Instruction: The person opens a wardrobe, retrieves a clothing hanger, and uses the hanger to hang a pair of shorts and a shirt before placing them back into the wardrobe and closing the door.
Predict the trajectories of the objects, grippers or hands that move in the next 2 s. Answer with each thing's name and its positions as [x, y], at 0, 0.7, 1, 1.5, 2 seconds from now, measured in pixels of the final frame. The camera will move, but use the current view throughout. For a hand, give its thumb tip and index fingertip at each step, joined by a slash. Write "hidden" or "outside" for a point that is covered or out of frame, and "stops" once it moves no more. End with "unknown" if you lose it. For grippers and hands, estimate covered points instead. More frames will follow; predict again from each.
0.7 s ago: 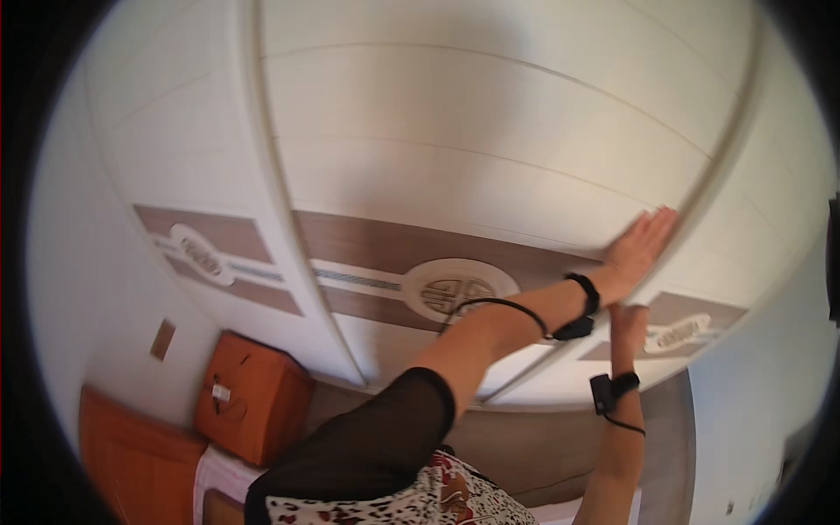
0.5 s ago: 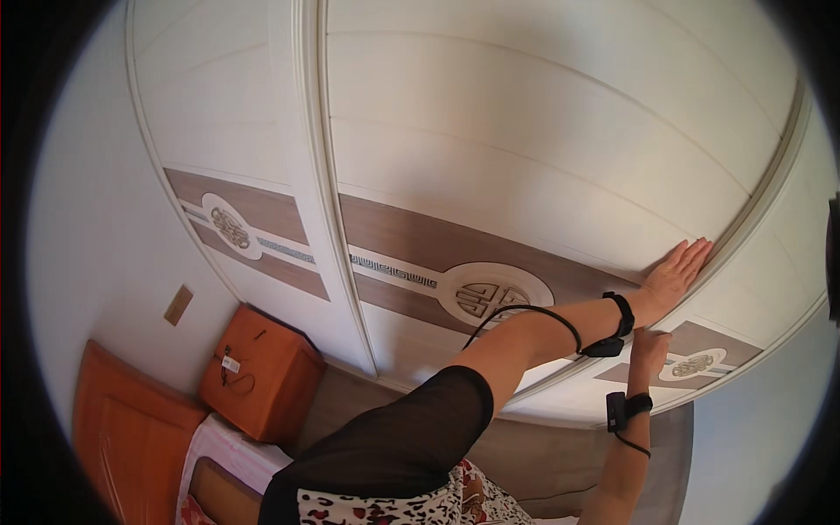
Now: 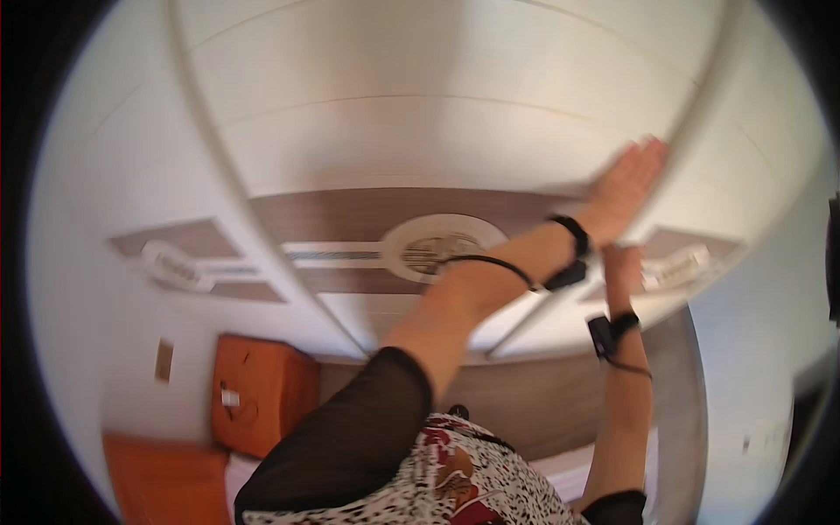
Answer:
white sliding wardrobe door with brown band and medallion: [444, 249] [451, 228] [451, 228] hidden hidden
left hand: [638, 186]/[656, 155] [506, 338]/[523, 330] [521, 373]/[528, 372] [600, 426]/[590, 428] [631, 476]/[618, 471]
right hand: [601, 239]/[628, 250] [539, 388]/[536, 397] [533, 448]/[527, 452] [583, 485]/[575, 484] outside

